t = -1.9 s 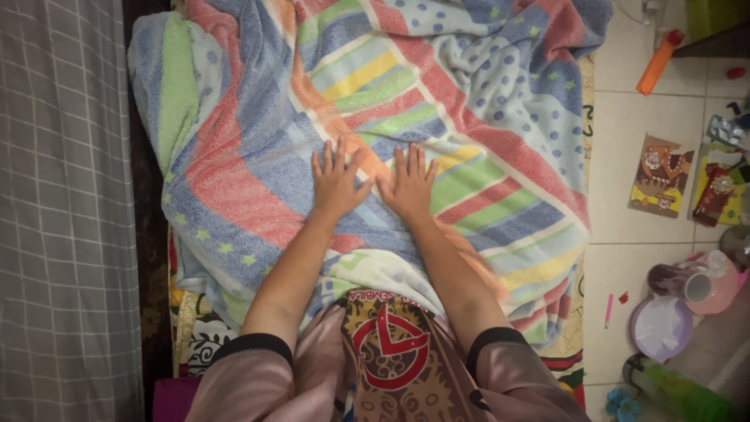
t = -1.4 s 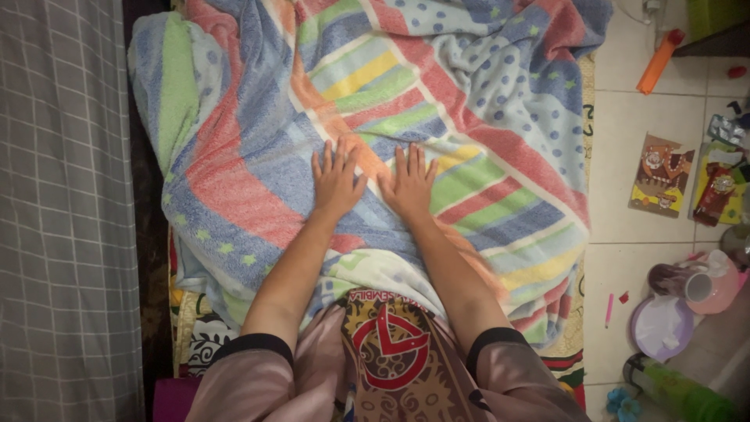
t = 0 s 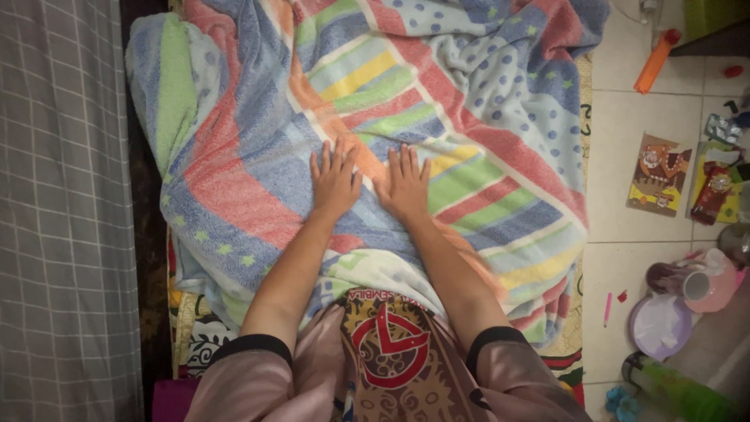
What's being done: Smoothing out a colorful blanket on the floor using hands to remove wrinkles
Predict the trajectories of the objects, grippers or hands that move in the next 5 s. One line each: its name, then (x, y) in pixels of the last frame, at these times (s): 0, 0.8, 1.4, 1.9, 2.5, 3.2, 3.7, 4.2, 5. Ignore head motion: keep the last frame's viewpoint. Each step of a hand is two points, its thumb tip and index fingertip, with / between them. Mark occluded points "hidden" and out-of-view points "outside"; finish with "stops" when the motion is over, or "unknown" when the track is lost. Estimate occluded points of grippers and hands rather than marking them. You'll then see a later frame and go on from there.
colorful patterned fleece blanket: (370, 152) (375, 157) (376, 166) (377, 180) (383, 190) (383, 169) (365, 157) (370, 144) (371, 145)
left hand: (360, 173)/(357, 148) (361, 182)/(356, 156) (371, 213)/(370, 183) (279, 198)/(262, 173) (401, 294)/(406, 263) (330, 187)/(315, 167) (286, 126)/(248, 80) (331, 139)/(318, 114) (357, 169)/(356, 134)
right hand: (374, 180)/(391, 149) (379, 189)/(399, 158) (372, 213)/(392, 176) (375, 210)/(394, 177) (376, 213)/(393, 181) (390, 192)/(415, 168) (364, 179)/(381, 154) (360, 172)/(382, 142) (382, 160)/(406, 135)

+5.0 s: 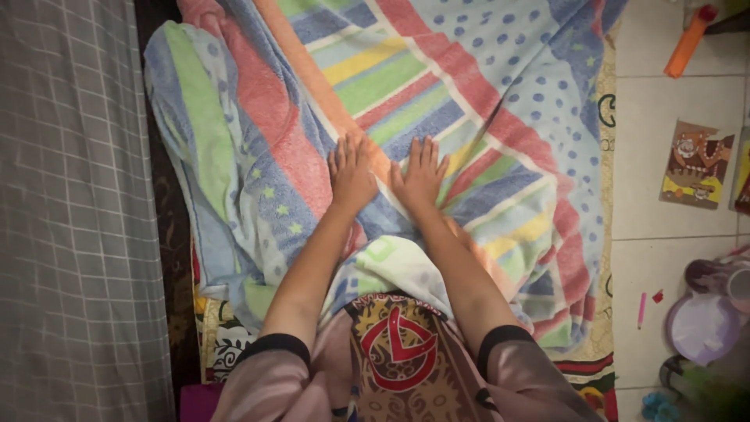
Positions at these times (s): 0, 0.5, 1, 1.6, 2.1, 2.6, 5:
colorful patterned fleece blanket: (381, 150) (385, 151) (390, 153) (389, 166) (379, 151) (378, 156) (310, 2)
left hand: (368, 174)/(365, 139) (368, 173)/(366, 142) (323, 169)/(320, 147) (320, 155)/(304, 146) (363, 184)/(350, 157) (367, 151)/(354, 119) outside
right hand: (393, 164)/(416, 138) (390, 170)/(411, 144) (384, 192)/(398, 162) (427, 159)/(446, 146) (399, 157)/(428, 135) (389, 165)/(413, 138) outside

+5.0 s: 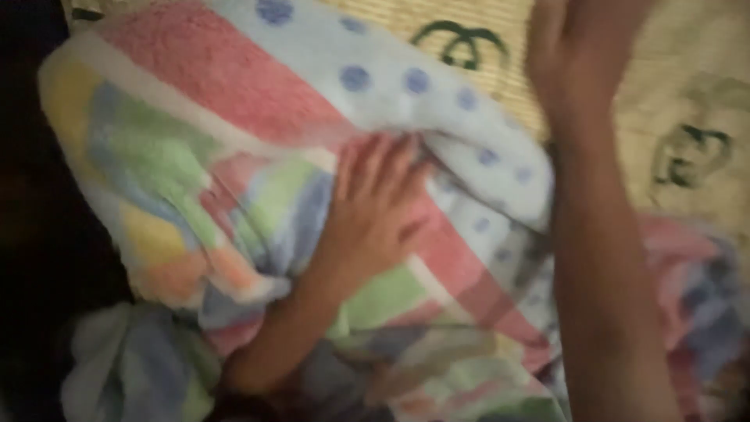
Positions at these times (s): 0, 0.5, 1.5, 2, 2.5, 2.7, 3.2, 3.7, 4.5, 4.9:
colorful patterned fleece blanket: (340, 223) (386, 294) (404, 313) (411, 352) outside outside (401, 340) (384, 334) (387, 350) (391, 345)
left hand: (435, 219)/(430, 162) (351, 190)/(320, 154) (370, 265)/(352, 239) (406, 381)/(404, 357) outside outside outside/(397, 420) (408, 395)/(392, 377) (368, 385)/(354, 368) (370, 380)/(353, 356)
right hand: outside (405, 288)/(423, 251) (472, 278)/(508, 253) (438, 362)/(467, 329) (465, 412)/(479, 382) (436, 377)/(464, 341) (425, 303)/(469, 275) (426, 326)/(457, 290) (392, 381)/(417, 336) (411, 341)/(454, 316)

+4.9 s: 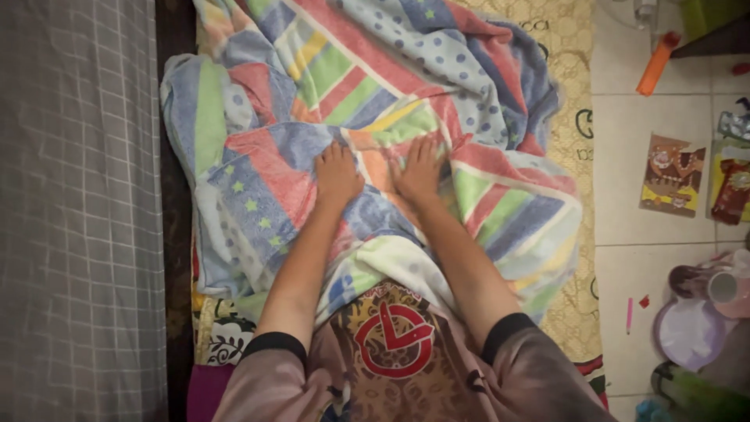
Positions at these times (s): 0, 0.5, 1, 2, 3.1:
right hand: (390, 161)/(418, 137) (388, 160)/(415, 135) (382, 166)/(404, 140) (377, 178)/(394, 146) (379, 170)/(400, 140)

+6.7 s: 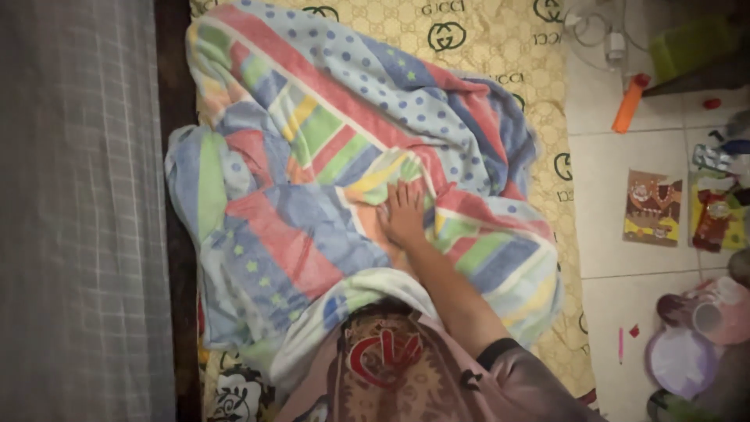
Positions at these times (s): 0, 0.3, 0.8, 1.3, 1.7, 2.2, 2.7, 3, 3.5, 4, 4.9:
colorful patterned fleece blanket: (357, 193) (356, 193) (361, 218) (359, 198) (360, 198) (360, 200) (359, 198) (358, 197) (364, 201) (369, 199) (357, 198)
left hand: (281, 419)/outside (323, 245)/(318, 231) (381, 344)/(402, 316) (379, 238)/(375, 216) (378, 243)/(373, 220) (378, 243)/(374, 219) (377, 242)/(373, 218) (379, 243)/(373, 218) (277, 220)/(261, 218) (271, 219)/(242, 220) (256, 219)/(236, 218)
right hand: (377, 208)/(390, 183) (376, 213)/(398, 188) (379, 231)/(398, 203) (380, 221)/(402, 196) (373, 221)/(386, 194) (374, 221)/(387, 193) (375, 223)/(385, 193) (375, 216)/(395, 192) (387, 208)/(406, 183) (377, 224)/(392, 193) (367, 226)/(378, 194)

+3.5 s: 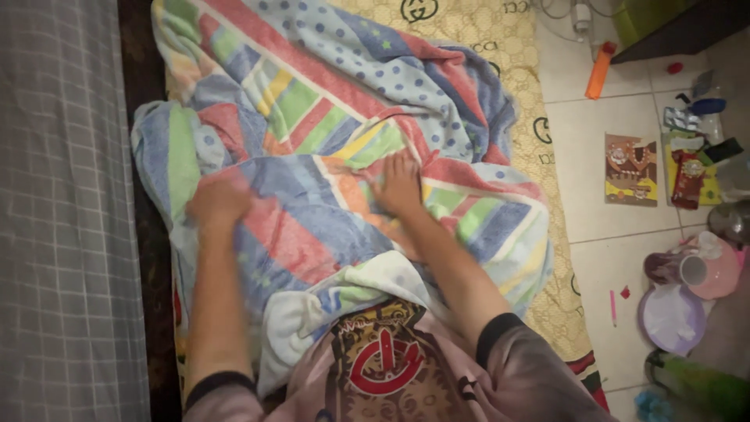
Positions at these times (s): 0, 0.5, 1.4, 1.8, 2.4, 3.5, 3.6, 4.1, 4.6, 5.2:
left hand: (254, 187)/(238, 189) (249, 191)/(219, 196) (234, 192)/(212, 193) (238, 190)/(219, 194) (244, 192)/(223, 193) (363, 221)/(363, 201) (363, 222)/(362, 199) (355, 204)/(340, 186) (360, 211)/(349, 194) (360, 212)/(351, 195)
right hand: (370, 181)/(388, 154) (361, 197)/(375, 165) (351, 199)/(361, 166) (356, 195)/(372, 165) (348, 209)/(356, 171) (362, 204)/(368, 166) (361, 201)/(372, 164) (362, 194)/(380, 165) (366, 189)/(384, 164) (364, 187)/(387, 162)

